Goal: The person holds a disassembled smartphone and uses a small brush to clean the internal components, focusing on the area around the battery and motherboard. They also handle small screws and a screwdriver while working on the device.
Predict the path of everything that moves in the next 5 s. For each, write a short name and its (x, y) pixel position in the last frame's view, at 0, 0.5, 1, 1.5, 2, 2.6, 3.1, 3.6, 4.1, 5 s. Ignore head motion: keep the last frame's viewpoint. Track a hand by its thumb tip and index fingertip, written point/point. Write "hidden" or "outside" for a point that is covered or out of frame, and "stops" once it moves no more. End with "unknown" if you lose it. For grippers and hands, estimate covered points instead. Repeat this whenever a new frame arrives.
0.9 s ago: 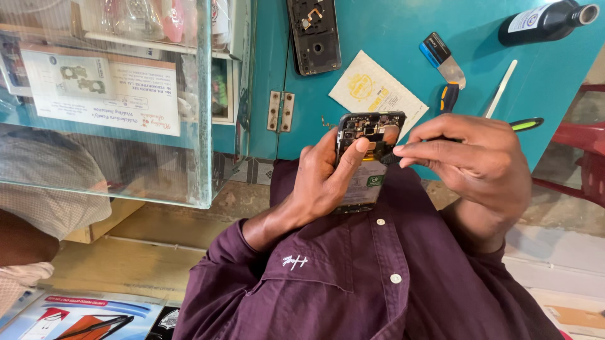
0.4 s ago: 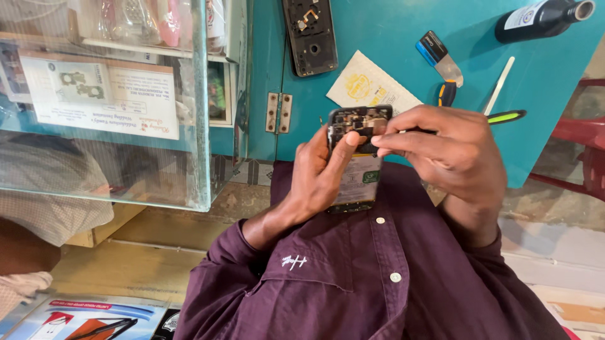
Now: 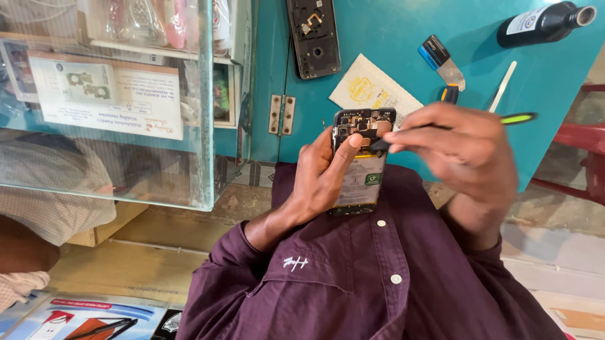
black and green toothbrush: (454, 130) (451, 115) (431, 143) (421, 143) (419, 141) (415, 138) (424, 126) (437, 124) (430, 130) (407, 134)
right hand: (397, 139)/(393, 128) (435, 128)/(444, 97) (391, 147)/(394, 127) (381, 145)/(380, 129) (380, 142)/(380, 130) (375, 137)/(377, 132) (406, 133)/(401, 91) (460, 123)/(430, 79) (396, 137)/(400, 97) (363, 124)/(371, 117)

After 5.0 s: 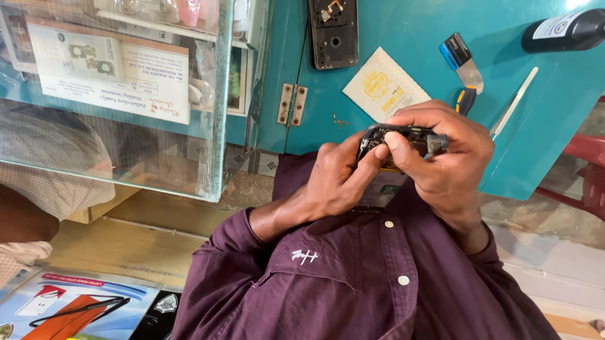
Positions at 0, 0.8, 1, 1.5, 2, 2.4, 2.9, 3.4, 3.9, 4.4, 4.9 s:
black and green toothbrush: (437, 146) (458, 127) (448, 137) (454, 153) (460, 158) (457, 158) (448, 162) (449, 157) (465, 155) stops
left hand: (382, 150)/(381, 146) (379, 143)/(383, 134) (372, 150)/(380, 134) (365, 159)/(378, 134) (365, 159)/(378, 138) (362, 158)/(378, 133) (363, 158)/(374, 133) (359, 156)/(373, 131) (384, 151)/(382, 133) (383, 158)/(384, 136) (382, 158)/(382, 135)
right hand: (391, 132)/(400, 125) (480, 128)/(457, 80) (441, 139)/(439, 106) (393, 162)/(398, 151) (397, 158)/(391, 149) (398, 155)/(397, 145) (384, 150)/(388, 140) (383, 150)/(386, 139) (422, 144)/(439, 130) (406, 148)/(415, 140) (407, 145)/(412, 134)

